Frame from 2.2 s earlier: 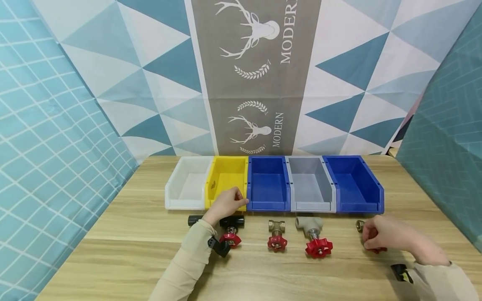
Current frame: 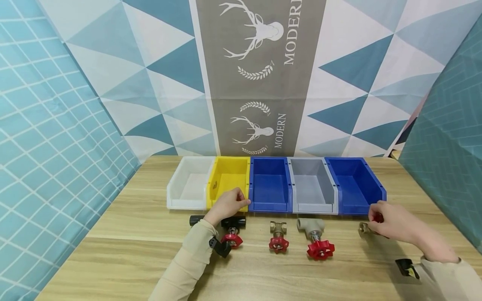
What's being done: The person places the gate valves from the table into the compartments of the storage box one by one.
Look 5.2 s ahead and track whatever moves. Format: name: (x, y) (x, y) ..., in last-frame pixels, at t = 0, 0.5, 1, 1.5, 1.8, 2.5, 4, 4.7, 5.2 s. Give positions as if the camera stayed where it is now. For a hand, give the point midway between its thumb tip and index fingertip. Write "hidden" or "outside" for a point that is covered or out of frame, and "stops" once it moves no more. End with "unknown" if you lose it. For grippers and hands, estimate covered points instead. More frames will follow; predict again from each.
brass gate valve with red handwheel: (371, 225) (367, 206) (359, 192) (353, 189) (351, 188) (350, 191) hidden (354, 196) (354, 196)
right hand: (370, 226) (369, 207) (361, 193) (354, 190) (350, 190) (346, 193) (343, 193) (313, 238) (311, 257)

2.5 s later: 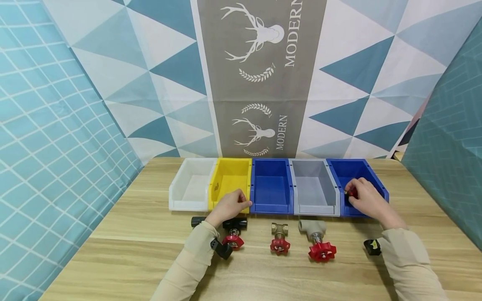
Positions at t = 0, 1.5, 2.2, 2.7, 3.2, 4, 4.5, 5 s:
gray gate valve with red handwheel: (317, 240) (317, 240) (317, 240) (313, 240) (313, 239) (312, 228) (313, 226) (313, 215)
right hand: (347, 195) (345, 194) (314, 240) (313, 258) (314, 255) (310, 231) (310, 225) (313, 220)

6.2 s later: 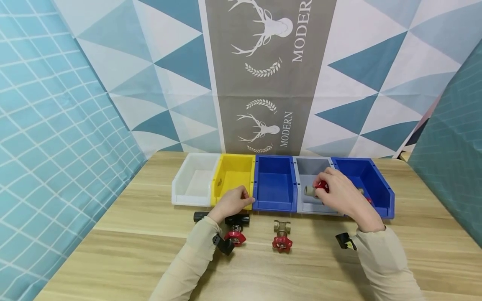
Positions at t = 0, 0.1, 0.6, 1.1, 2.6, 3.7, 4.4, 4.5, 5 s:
right hand: (315, 189) (314, 189) (312, 187) (311, 187) (314, 197) (282, 215) (267, 244) (269, 246) (275, 248)

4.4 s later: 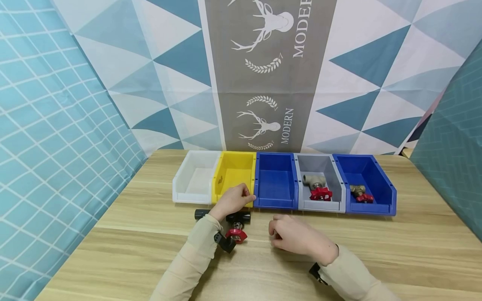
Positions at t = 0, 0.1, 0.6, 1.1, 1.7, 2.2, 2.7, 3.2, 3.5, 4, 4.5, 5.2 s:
brass gate valve with red handwheel: (281, 235) (281, 235) (279, 237) (279, 230) (280, 223) (281, 220) (281, 214) (279, 198) (278, 191) (275, 184) (273, 186) (272, 187)
right hand: (268, 242) (270, 244) (276, 246) (275, 237) (275, 225) (274, 224) (272, 219) (267, 202) (265, 196) (263, 189) stops

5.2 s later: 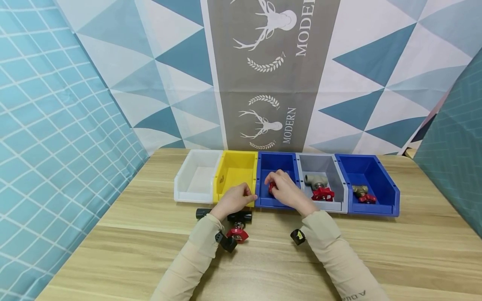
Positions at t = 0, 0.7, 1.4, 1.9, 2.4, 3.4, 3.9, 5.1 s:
black gate valve with red handwheel: (239, 227) (239, 227) (239, 227) (239, 227) (240, 227) (242, 223) (242, 216) (236, 192)
right hand: (266, 187) (265, 193) (256, 194) (255, 199) stops

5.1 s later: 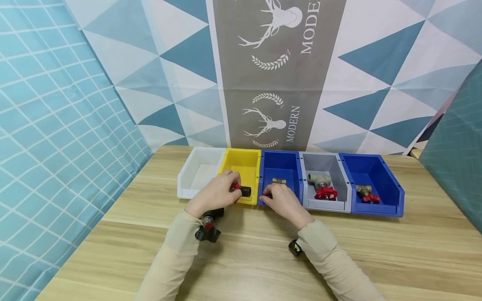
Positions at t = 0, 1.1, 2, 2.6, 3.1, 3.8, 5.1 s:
black gate valve with red handwheel: (209, 221) (209, 221) (209, 221) (209, 221) (209, 221) (209, 221) (217, 212)
left hand: (234, 191) (241, 180) (243, 184) (243, 190) (241, 185) (216, 222) (210, 216)

